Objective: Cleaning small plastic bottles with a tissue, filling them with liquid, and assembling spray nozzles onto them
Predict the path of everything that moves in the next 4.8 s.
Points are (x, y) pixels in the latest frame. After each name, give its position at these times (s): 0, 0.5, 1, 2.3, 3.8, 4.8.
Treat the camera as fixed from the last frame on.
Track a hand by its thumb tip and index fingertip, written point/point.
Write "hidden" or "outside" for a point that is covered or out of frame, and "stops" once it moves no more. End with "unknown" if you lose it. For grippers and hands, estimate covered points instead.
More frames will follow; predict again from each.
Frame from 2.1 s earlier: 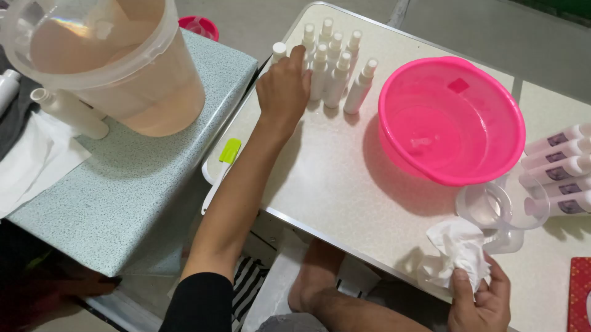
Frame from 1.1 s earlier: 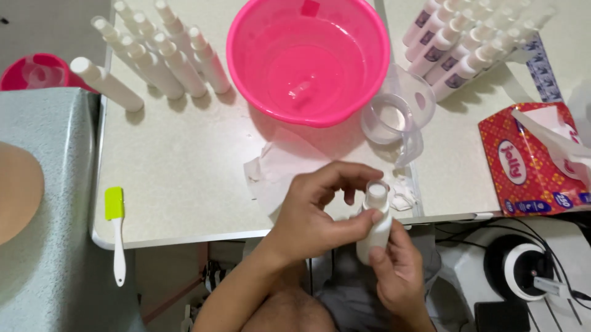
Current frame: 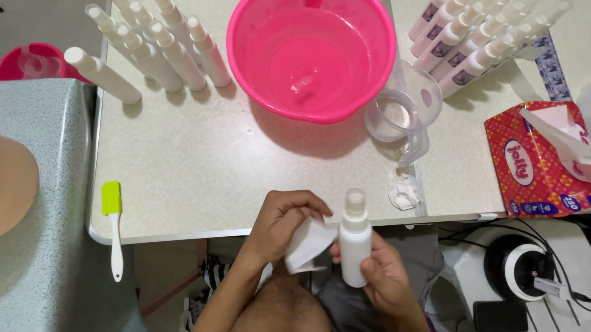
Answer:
small white plastic bottle: (356, 255) (337, 249) (347, 266) (340, 233) (385, 212) (377, 214)
white spray nozzle with dip tube: (356, 207) (325, 206) (320, 224) (317, 225) (242, 197) (293, 158)
white tissue sheet: (309, 244) (298, 267) (292, 282) (304, 281) (283, 229) (287, 202)
left hand: (303, 215)/(328, 219) (319, 218)/(336, 206) (323, 242)/(346, 230) (331, 248)/(349, 214) (253, 194)/(230, 193) (293, 166)/(291, 164)
right hand: (366, 262)/(344, 234) (344, 254)/(326, 237) (363, 254)/(320, 267) (324, 245)/(335, 214) (367, 217)/(391, 196) (359, 223)/(384, 201)

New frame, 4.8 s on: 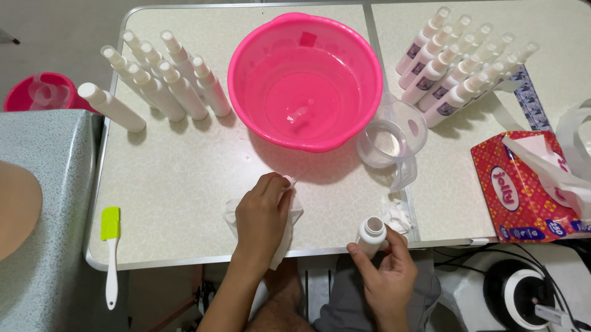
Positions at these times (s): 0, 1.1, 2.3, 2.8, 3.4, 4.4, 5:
small white plastic bottle: (370, 238) (292, 209) (318, 181) (318, 192) (316, 200) (317, 187) (312, 187)
white spray nozzle with dip tube: (288, 183) (289, 170) stops
white tissue sheet: (282, 226) (259, 264) (259, 264) (325, 241) (394, 242) (478, 199) (478, 199)
left hand: (288, 191)/(286, 188) (305, 231)/(292, 198) (315, 205)/(318, 175) (334, 206)/(315, 178) (323, 220)/(300, 182) (331, 203)/(315, 175) (324, 201)/(310, 178)
right hand: (353, 246)/(376, 224) (329, 251)/(342, 230) (385, 240)/(396, 231) (310, 274)/(339, 236) (422, 250)/(433, 247) (425, 185)/(450, 170) (433, 163)/(434, 161)

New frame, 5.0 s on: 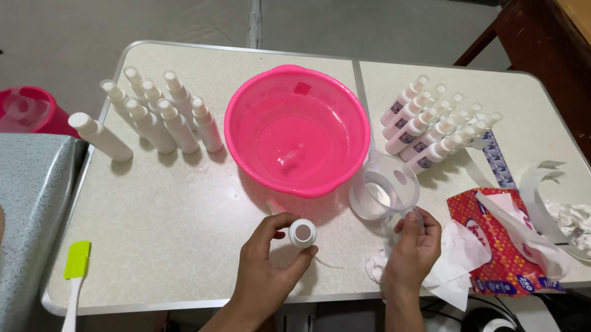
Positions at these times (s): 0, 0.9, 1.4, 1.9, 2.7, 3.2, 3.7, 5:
small white plastic bottle: (302, 234) (296, 251) (296, 250) (300, 252) (303, 256) (305, 256) (306, 257) (316, 264)
clear plastic measuring jug: (383, 190) (389, 223) (367, 230) (359, 229) (359, 228) (359, 227) (381, 236) (392, 237)
left hand: (313, 249)/(300, 225) (308, 263)/(296, 234) (307, 263)/(293, 234) (309, 267)/(297, 238) (313, 273)/(300, 241) (314, 274)/(301, 241) (314, 273)/(304, 243) (318, 278)/(317, 251)
right hand: (415, 214)/(416, 211) (431, 268)/(449, 249) (408, 263)/(412, 239) (400, 242)/(417, 223) (408, 227)/(401, 213) (430, 208)/(395, 209) (448, 196)/(423, 211) (456, 162)/(439, 192)

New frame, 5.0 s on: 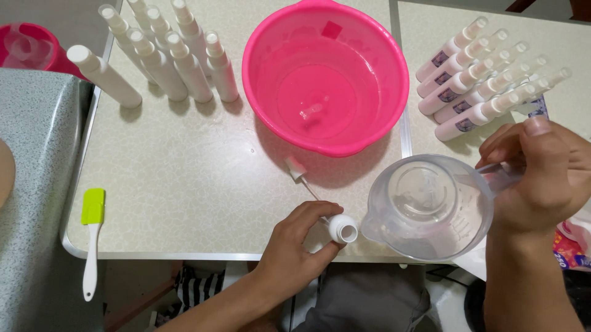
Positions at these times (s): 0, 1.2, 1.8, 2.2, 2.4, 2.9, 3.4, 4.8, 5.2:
right hand: (529, 121)/(494, 158) (534, 120)/(494, 151) (536, 115)/(497, 160) (532, 120)/(501, 154) (534, 117)/(496, 161) (537, 117)/(501, 161) (543, 113)/(503, 162) (543, 117)/(507, 155) (539, 119)/(507, 155)

